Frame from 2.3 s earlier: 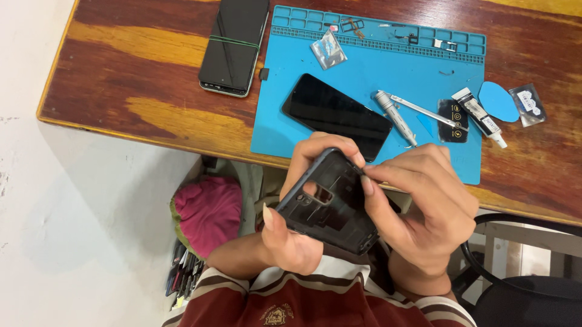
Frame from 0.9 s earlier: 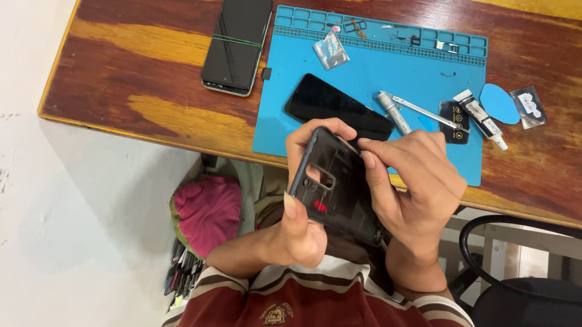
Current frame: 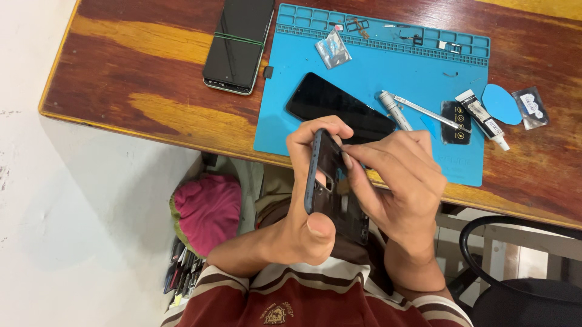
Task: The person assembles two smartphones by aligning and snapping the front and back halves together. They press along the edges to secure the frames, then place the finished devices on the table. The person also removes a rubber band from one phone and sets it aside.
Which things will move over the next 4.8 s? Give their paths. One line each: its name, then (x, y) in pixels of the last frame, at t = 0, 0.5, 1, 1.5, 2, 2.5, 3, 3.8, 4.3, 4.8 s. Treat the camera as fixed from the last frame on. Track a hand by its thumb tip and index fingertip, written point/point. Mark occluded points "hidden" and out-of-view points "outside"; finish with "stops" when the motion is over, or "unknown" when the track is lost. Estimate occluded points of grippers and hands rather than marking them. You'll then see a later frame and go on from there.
black smartphone body with screen: (340, 109) (340, 109) (340, 109) (333, 108) (362, 76) (305, 99) (288, 121) (312, 115) (336, 126) (326, 126)
dark phone back cover: (335, 189) (332, 186) (297, 165) (275, 141) (286, 134) (290, 145) (278, 129) hidden hidden hidden
left hand: (316, 227)/(328, 127) (321, 223)/(331, 124) (266, 164)/(279, 100) (225, 122)/(256, 80) (241, 107)/(266, 72) (241, 109)/(281, 81) (249, 105)/(274, 75) (267, 110)/(286, 58) (288, 106)/(291, 101) (288, 110)/(295, 103)
right hand: (346, 156)/(350, 148) (343, 152)/(347, 146) (339, 129)/(352, 103) (337, 137)/(348, 103) (393, 85)/(390, 79) (341, 105)/(337, 98) (318, 130)/(318, 109) (377, 122)/(357, 131) (385, 128)/(376, 120) (357, 129)/(354, 115)

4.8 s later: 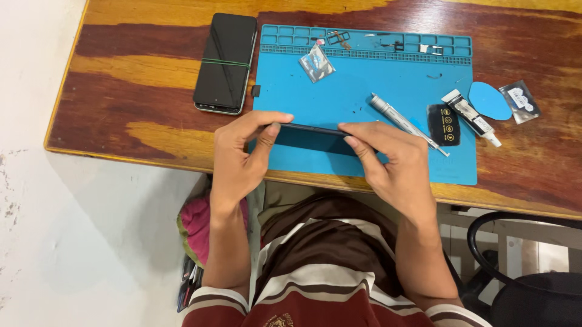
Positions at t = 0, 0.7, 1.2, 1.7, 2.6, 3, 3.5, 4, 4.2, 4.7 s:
black smartphone body with screen: (314, 138) (329, 142) (323, 143) (319, 138) (346, 184) (358, 209) (379, 165) (365, 159) (366, 171) (351, 159)
left hand: (280, 123)/(286, 117) (289, 128)/(288, 118) (280, 108)/(284, 106) (264, 137)/(270, 105) (285, 169)/(297, 165) (344, 216)/(334, 197) (316, 176)/(327, 144) (304, 162)/(311, 146) (307, 179)/(312, 153) (314, 159)/(313, 148)
right hand: (349, 137)/(344, 124) (362, 146)/(362, 131) (363, 141)/(371, 114) (381, 133)/(381, 112) (412, 180)/(395, 168) (388, 217)/(381, 194) (425, 163)/(418, 153) (390, 176)/(395, 147) (392, 178)/(397, 158) (396, 156)/(393, 141)

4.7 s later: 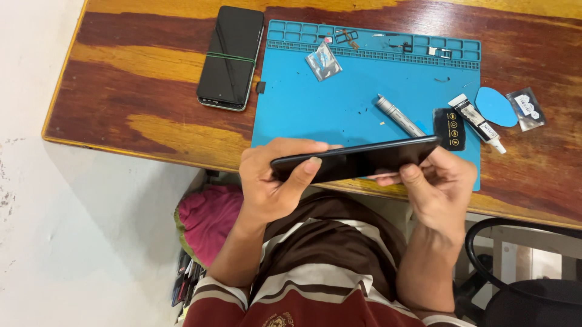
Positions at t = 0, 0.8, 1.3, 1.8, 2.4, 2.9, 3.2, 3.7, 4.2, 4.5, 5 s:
black smartphone body with screen: (355, 160) (334, 153) (335, 148) (332, 109) (328, 96) (330, 92) (299, 124) (294, 133) (291, 131) stops
left hand: (317, 158)/(317, 147) (319, 133)/(319, 124) (317, 134)/(315, 117) (305, 134)/(288, 93) (302, 125)/(291, 101) (307, 123)/(294, 92) (225, 151)/(306, 93) (226, 146)/(304, 114) (257, 129)/(299, 111) (265, 126)/(296, 112) (271, 124)/(294, 110)
right hand: (400, 158)/(397, 143) (333, 178)/(348, 123) (330, 177)/(351, 118) (382, 128)/(371, 127) (374, 128)/(362, 109) (363, 133)/(360, 114) (328, 170)/(328, 154) (322, 176)/(325, 160) stops

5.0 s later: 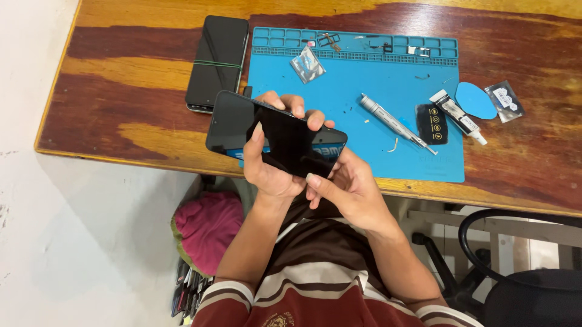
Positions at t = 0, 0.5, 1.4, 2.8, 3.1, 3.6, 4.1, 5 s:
black smartphone body with screen: (276, 136) (275, 136) (337, 105) (325, 140) (300, 154) (298, 154) (313, 167) (311, 175)
left hand: (259, 128)/(280, 113) (259, 127)/(278, 113) (249, 114)/(272, 92) (271, 114)/(275, 105) (242, 151)/(269, 110) (230, 140)/(266, 113) (298, 151)/(307, 127) (277, 168)/(304, 131)
right hand: (312, 177)/(311, 159) (310, 177)/(307, 156) (383, 142)/(365, 140) (359, 155)/(356, 141) (343, 159)/(338, 152) (341, 160)/(335, 149) (330, 179)/(340, 147) (326, 181)/(339, 145)

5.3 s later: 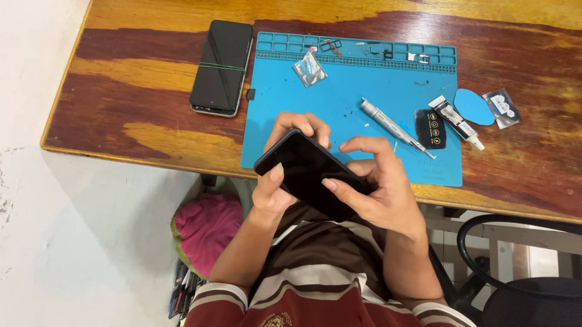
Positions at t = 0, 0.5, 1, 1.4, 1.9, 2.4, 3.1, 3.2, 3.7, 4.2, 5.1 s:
black smartphone body with screen: (314, 176) (310, 173) (313, 162) (312, 163) (312, 165) (316, 158) (312, 151) (313, 149) (318, 151) (310, 148) (317, 132)
left hand: (277, 172)/(308, 132) (277, 167)/(305, 127) (271, 142)/(306, 113) (272, 144)/(305, 117) (272, 143)/(305, 120) (289, 129)/(312, 103) (235, 126)/(307, 84) (241, 122)/(309, 82) (250, 128)/(303, 83) (247, 128)/(283, 81) (296, 117)/(291, 80)
right hand: (331, 182)/(346, 148) (328, 179)/(341, 144) (328, 166)/(336, 137) (327, 166)/(334, 136) (326, 167)/(333, 137) (332, 162)/(347, 137) (336, 147)/(347, 131) (338, 143)/(345, 131) (337, 141)/(342, 133) (326, 150)/(333, 126) (331, 162)/(322, 125)

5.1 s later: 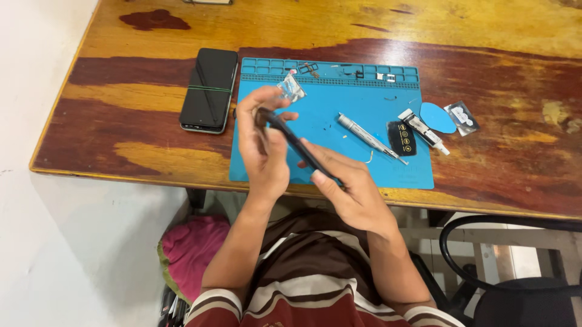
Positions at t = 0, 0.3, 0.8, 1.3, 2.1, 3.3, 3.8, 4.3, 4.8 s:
black smartphone body with screen: (298, 147) (301, 145) (300, 133) (285, 136) (247, 108) (263, 119) stops
left hand: (277, 133)/(272, 101) (285, 137)/(268, 86) (292, 133)/(280, 89) (246, 148)/(268, 96) (256, 113)/(237, 85) (285, 131)/(237, 95) (290, 133)/(242, 106) stops
right hand: (313, 175)/(304, 142) (317, 173)/(310, 141) (327, 156)/(330, 136) (311, 165)/(304, 150) (322, 106)/(316, 83) (406, 129)/(420, 118) (431, 136)/(426, 127) (428, 135)/(427, 119) (388, 79)/(387, 65)

